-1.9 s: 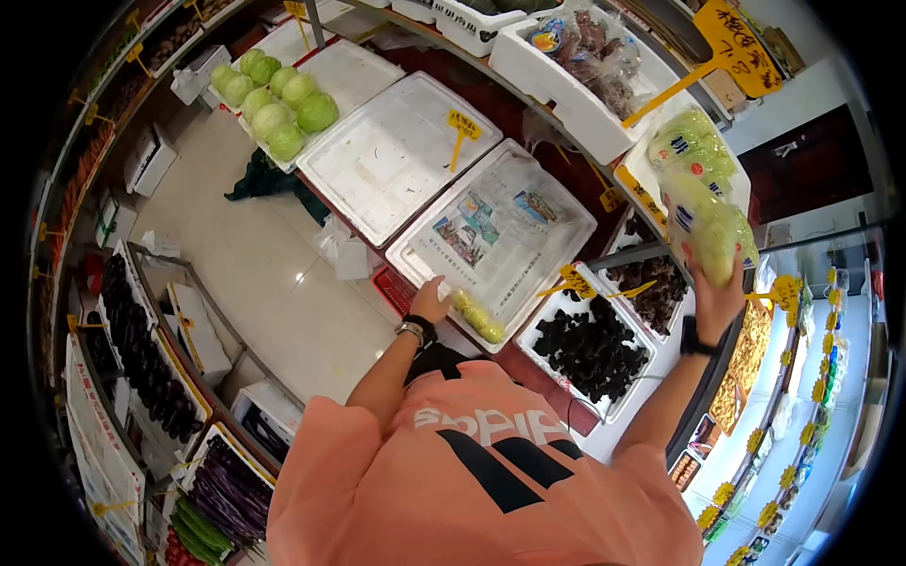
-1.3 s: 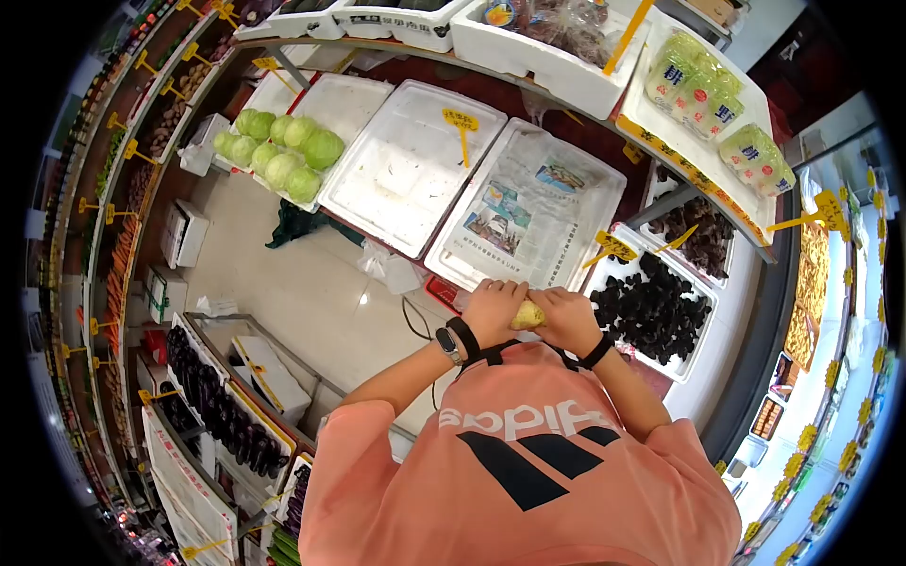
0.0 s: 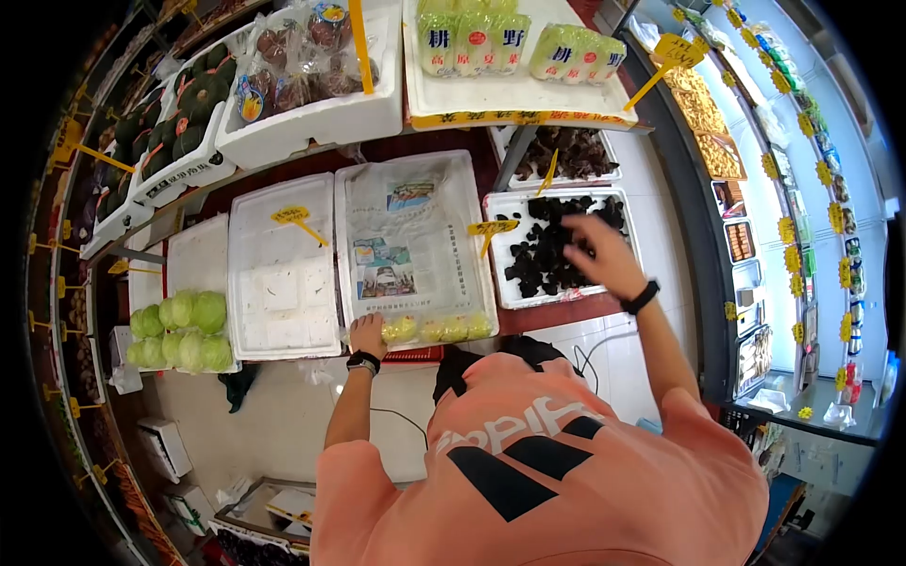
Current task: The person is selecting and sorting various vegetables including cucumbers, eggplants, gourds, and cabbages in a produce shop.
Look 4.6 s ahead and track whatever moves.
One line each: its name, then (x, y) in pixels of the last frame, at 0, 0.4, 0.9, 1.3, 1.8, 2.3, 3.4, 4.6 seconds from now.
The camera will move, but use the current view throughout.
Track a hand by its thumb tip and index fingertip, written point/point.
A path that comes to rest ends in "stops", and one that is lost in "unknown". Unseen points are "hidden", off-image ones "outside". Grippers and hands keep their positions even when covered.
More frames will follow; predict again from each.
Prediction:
bagged baby napa cabbage: (396, 330) (378, 331) (381, 322) (377, 326) stops
bagged baby napa cabbage: (576, 54) (561, 53) (564, 58) (570, 41) (415, 249) (423, 292) (451, 294) (451, 294)
bagged baby napa cabbage: (474, 42) (474, 42) (474, 42) (474, 42) (474, 42) (474, 42) (467, 42) (383, 258)
left hand: (381, 338)/(381, 321) (401, 336)/(399, 316) (411, 328)/(403, 313) (406, 330)/(394, 315) (399, 343)/(385, 320) (401, 397)/(371, 389) (450, 320)/(432, 298) (401, 350)/(387, 333)
right hand: (573, 251)/(571, 222) (591, 66)/(587, 30) (592, 65)/(577, 34) (597, 57)/(599, 22) (434, 275)/(440, 230) (434, 305)/(433, 280) (495, 42)/(496, 10) (390, 293)/(388, 261)

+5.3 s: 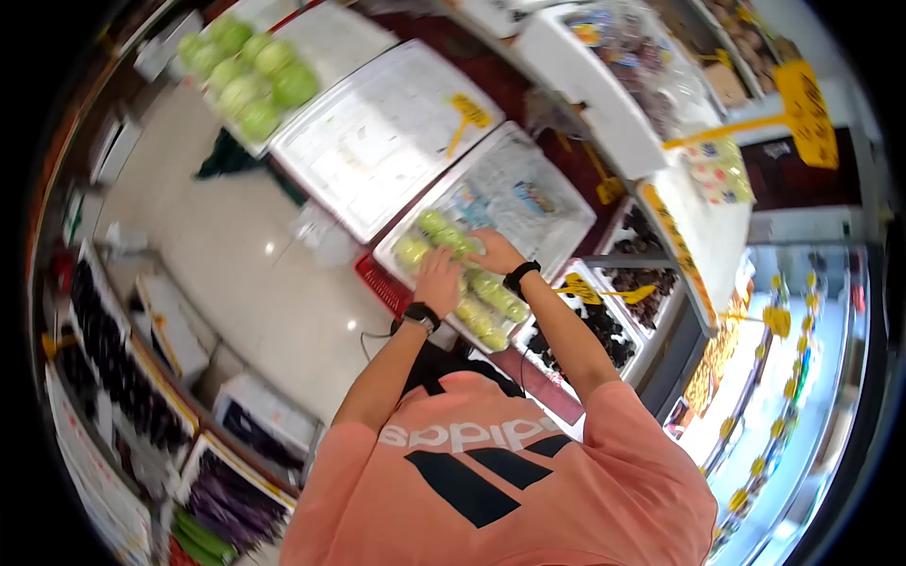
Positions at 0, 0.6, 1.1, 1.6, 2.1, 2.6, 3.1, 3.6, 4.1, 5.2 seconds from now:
bagged baby napa cabbage: (450, 235) (467, 215) stops
bagged baby napa cabbage: (719, 170) (717, 164) (713, 171) (569, 269) (516, 262) (511, 267) (521, 273) stops
small green cabbage: (258, 120) (258, 120) (258, 120) (258, 120) (258, 120) (258, 120) (258, 120) (258, 120) (258, 120) (306, 130)
left hand: (454, 281)/(459, 258) (463, 284)/(460, 266) (451, 312)/(455, 280) (450, 312)/(456, 280) (426, 340)/(426, 308) (377, 366)/(365, 352) (331, 398)/(324, 392) (237, 394)/(237, 390) (184, 311)/(187, 308) (186, 109)/(192, 107)
right hand: (472, 253)/(473, 230) (731, 179)/(748, 164) (719, 189)/(736, 182) (587, 294)/(603, 275) (525, 276)/(540, 263) (518, 286)/(535, 271) (428, 400)/(429, 382) (226, 320)/(225, 297) (228, 150)/(244, 115) (286, 129)/(317, 117)

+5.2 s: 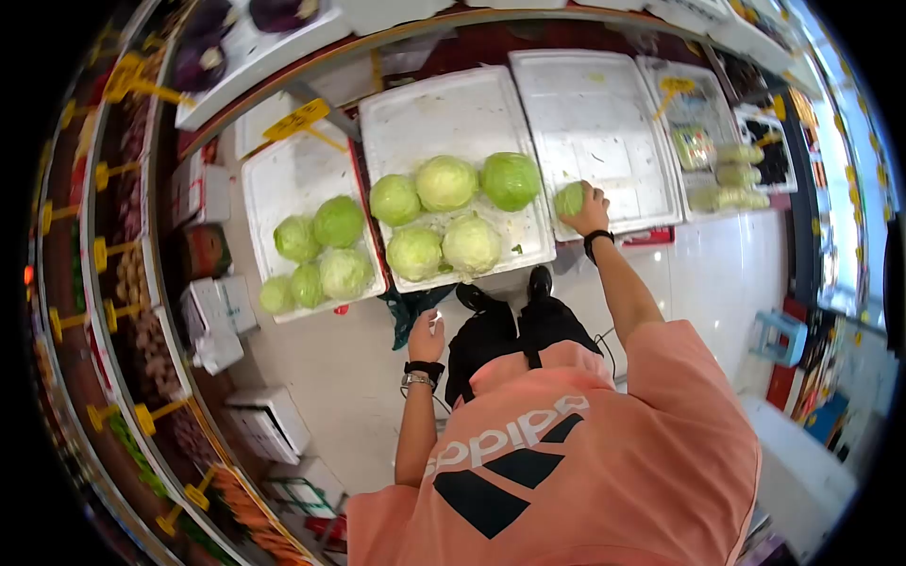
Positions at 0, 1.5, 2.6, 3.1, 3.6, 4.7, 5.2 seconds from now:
large bright green cabbage: (510, 181) (588, 145) (624, 199) stops
pale whitish cabbage: (471, 245) (471, 245) (471, 245) (459, 247) (494, 230) (565, 154) (570, 154)
left hand: (441, 320)/(436, 312) (510, 309)/(499, 298) (515, 323)/(502, 314) (478, 364)/(468, 359) (474, 349)/(465, 343) (454, 318)/(426, 307) (421, 239)/(384, 265)
right hand: (565, 217)/(585, 182) (588, 165)/(604, 120) (523, 258)/(509, 212) (467, 263)/(446, 222) (501, 243)/(491, 195) (567, 162)/(578, 121) (600, 260)/(610, 225)

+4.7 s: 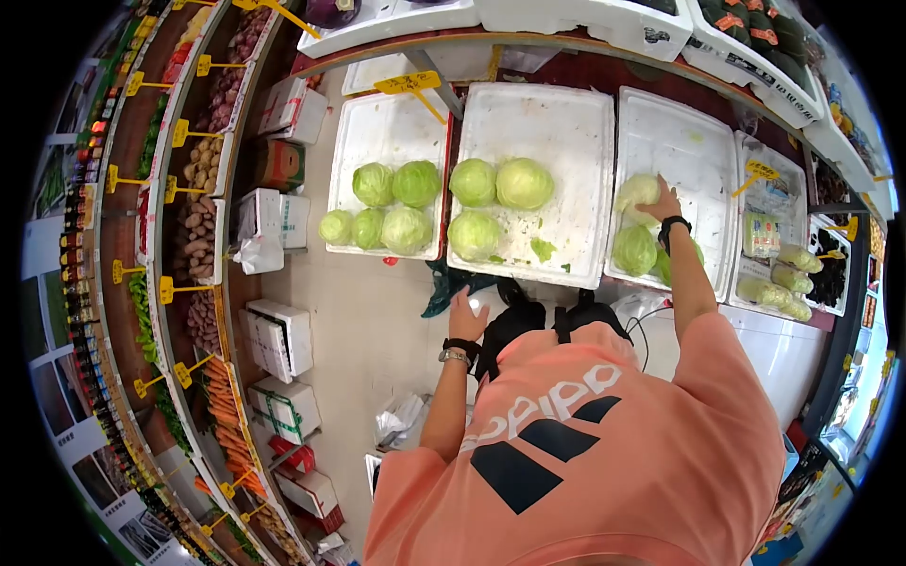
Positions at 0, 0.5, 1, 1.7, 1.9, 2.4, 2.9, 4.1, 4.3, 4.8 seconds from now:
light green cabbage: (474, 235) (473, 230) (474, 235) (563, 283) (591, 287) (665, 279) (718, 217) (690, 210) stops
left hand: (487, 305)/(467, 286) (485, 226)/(444, 237) (477, 230)/(458, 230) (525, 239)/(561, 245) (565, 245)/(591, 255) (636, 252)/(635, 265) (590, 286)/(588, 291) (509, 225)/(482, 211) (497, 196)/(460, 168) (495, 194)/(461, 158)
right hand: (638, 206)/(661, 172) (633, 305)/(653, 277) (620, 325)/(641, 302) (595, 224)/(564, 227) (624, 245)/(591, 253) (708, 272)/(679, 258) (721, 227)/(738, 202) (659, 373)/(653, 338) (644, 408)/(641, 372) (610, 399)/(616, 387)

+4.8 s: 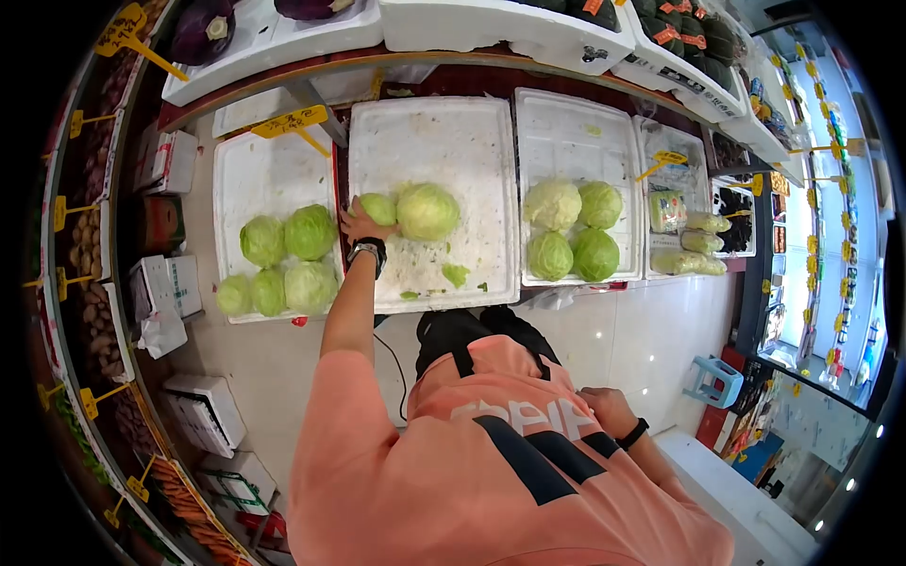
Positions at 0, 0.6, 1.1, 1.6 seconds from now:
light green cabbage: (375, 212) (370, 224) (495, 264) (611, 300)
left hand: (398, 229)/(355, 196) (389, 232)/(345, 207) (496, 270)/(498, 253) (630, 332)/(629, 276)
right hand: (576, 416)/(576, 402) (602, 408)/(600, 396) (620, 318)/(624, 272) (624, 340)/(642, 285)

